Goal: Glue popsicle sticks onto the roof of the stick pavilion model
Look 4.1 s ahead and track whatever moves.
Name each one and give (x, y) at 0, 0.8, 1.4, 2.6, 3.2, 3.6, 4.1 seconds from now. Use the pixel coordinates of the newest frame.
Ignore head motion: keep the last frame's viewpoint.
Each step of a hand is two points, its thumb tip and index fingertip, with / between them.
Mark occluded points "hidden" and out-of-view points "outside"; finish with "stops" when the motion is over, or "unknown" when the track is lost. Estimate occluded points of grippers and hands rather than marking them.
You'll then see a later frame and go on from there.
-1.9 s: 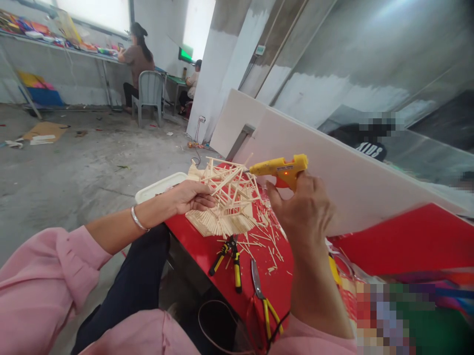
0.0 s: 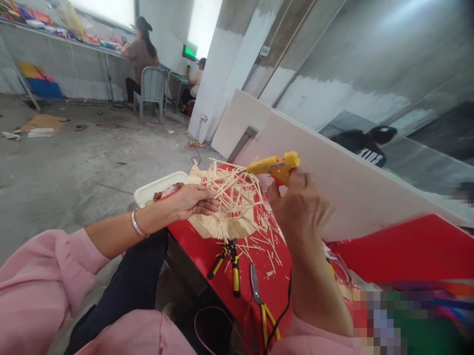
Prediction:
yellow hot glue gun: (278, 168) (278, 168) (279, 167) (279, 169) (268, 176) (256, 184) (267, 185)
long thin wooden stick: (228, 184) (228, 184) (229, 185) (228, 184) (226, 186) (221, 192) (226, 186)
right hand: (275, 182)/(289, 168) (275, 181)/(290, 167) (278, 182)/(291, 168) (278, 182)/(293, 171) (272, 190)/(282, 177) (264, 198)/(269, 182) (269, 200)/(281, 185)

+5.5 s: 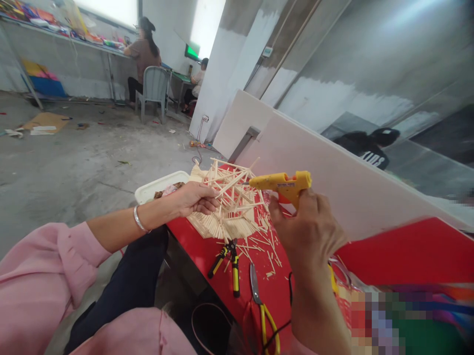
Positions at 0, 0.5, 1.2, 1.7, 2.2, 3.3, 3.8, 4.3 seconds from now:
yellow hot glue gun: (285, 184) (304, 204) (289, 299) (292, 306) stops
long thin wooden stick: (230, 184) (219, 191) (237, 306) (239, 293) (230, 268) (205, 239) (204, 243) (195, 257)
short thin wooden stick: hidden hidden hidden hidden hidden (252, 275) (215, 256) (211, 263)
left hand: (218, 194)/(218, 200) (204, 201)/(206, 211) (246, 314)/(240, 317) (247, 301)/(240, 302) (228, 274)/(227, 280) (206, 242)/(205, 242) (202, 251)/(202, 251) (201, 246)/(196, 243)
right hand: (277, 199)/(297, 186) (292, 221)/(299, 225) (290, 313)/(292, 309) (265, 255)/(257, 245) (304, 240)/(298, 240) (256, 282)/(253, 276) (214, 262)/(210, 254) (211, 271)/(205, 263)

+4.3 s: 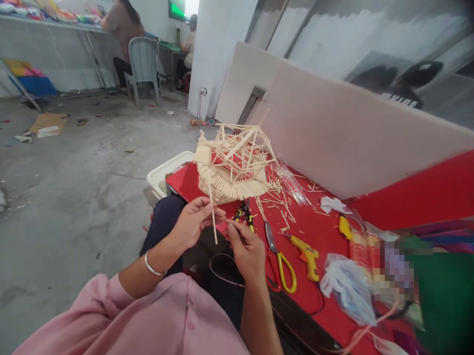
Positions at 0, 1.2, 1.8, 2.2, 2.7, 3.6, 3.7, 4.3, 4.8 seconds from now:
black and yellow snips: (244, 213) (244, 213) (244, 213) (244, 213) (244, 213) (240, 215) (241, 215) (301, 221) (271, 193)
red and yellow handled scissors: (276, 257) (276, 257) (274, 254) (274, 253) (277, 247) stops
long thin wooden stick: (213, 216) (221, 211) (221, 166) (226, 150) (229, 149) stops
short thin wooden stick: (228, 221) (212, 232) hidden hidden hidden hidden hidden hidden hidden
left hand: (217, 205)/(212, 205) (224, 216)/(223, 221) (210, 185)/(208, 187) (217, 164)/(212, 168) (220, 162)/(216, 164) (220, 163)/(216, 164) (220, 162)/(216, 164) (217, 162)/(215, 163) (216, 161)/(217, 162)
right hand: (229, 226)/(223, 222) (209, 238)/(201, 234) (278, 247)/(280, 243) (281, 261)/(283, 253) (279, 252)/(281, 248) (231, 222)/(251, 211) (233, 223)/(252, 212) (310, 232)/(286, 215) (310, 220)/(264, 190)

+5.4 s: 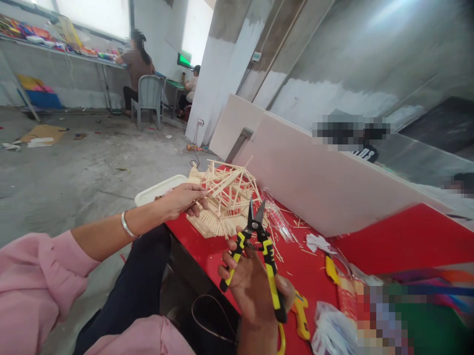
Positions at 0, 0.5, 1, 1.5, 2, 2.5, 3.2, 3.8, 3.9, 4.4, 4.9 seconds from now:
black and yellow snips: (253, 245) (254, 246) (255, 243) (246, 194) stops
right hand: (283, 276)/(248, 239) (279, 275)/(249, 249) (276, 278)/(244, 241) (252, 216)/(255, 186) stops

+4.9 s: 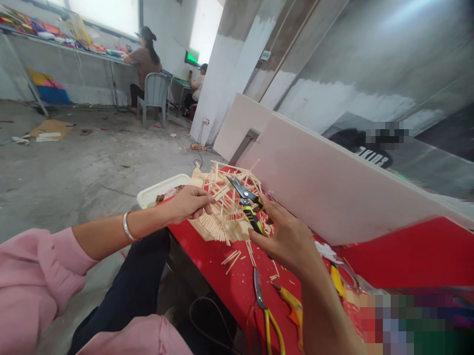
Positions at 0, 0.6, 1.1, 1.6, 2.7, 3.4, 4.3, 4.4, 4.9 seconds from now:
black and yellow snips: (248, 203) (248, 203) (269, 216) (279, 334) (264, 327) (260, 321) (276, 328) (274, 331) (242, 272)
long thin wooden stick: (221, 192) (221, 193) (221, 189) (265, 257) (265, 279) (259, 274) (237, 256) (236, 258) (216, 275)
left hand: (215, 198)/(211, 209) (218, 198)/(211, 210) (208, 197)/(208, 207) (247, 270)/(244, 279) (246, 286)/(238, 300) (248, 285)/(231, 293) (246, 267)/(250, 252) (241, 259)/(239, 251) (228, 268)/(225, 262)
right hand: (254, 226)/(257, 193) (255, 226)/(257, 194) (259, 238)/(271, 202) outside/(241, 304) (240, 348)/(244, 294) (237, 342)/(239, 293) (269, 346)/(239, 317) (271, 352)/(235, 317) (235, 279)/(249, 278)

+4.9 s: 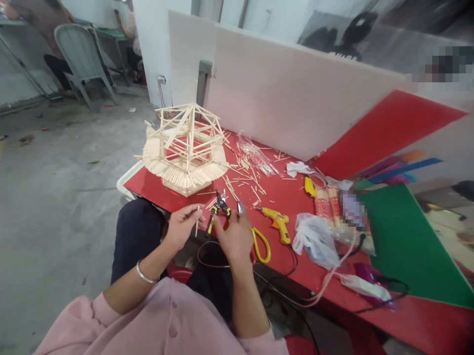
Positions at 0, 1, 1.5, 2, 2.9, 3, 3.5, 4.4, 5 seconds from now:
red and yellow handled scissors: (252, 231) (232, 245) (219, 249) (212, 245) (211, 242) (210, 243) (211, 241) (210, 241) (246, 225)
long thin wooden stick: (198, 220) (208, 222) (204, 225) (201, 227) (200, 226) (202, 225) (202, 223) (199, 224) (205, 221)
left hand: (205, 210)/(204, 207) (213, 227)/(211, 224) (211, 227)/(209, 229) (209, 227)/(203, 228) (209, 225)/(202, 228) (209, 225)/(203, 228) (207, 222)/(203, 227) (207, 222)/(202, 230) (211, 222)/(207, 225)
right hand: (221, 218)/(235, 212) (227, 254)/(232, 231) (212, 256)/(216, 232) (204, 252)/(212, 229) (204, 251)/(212, 229) (204, 250)/(211, 230) (203, 249)/(209, 230) (202, 248)/(210, 227) (239, 232)/(251, 223)

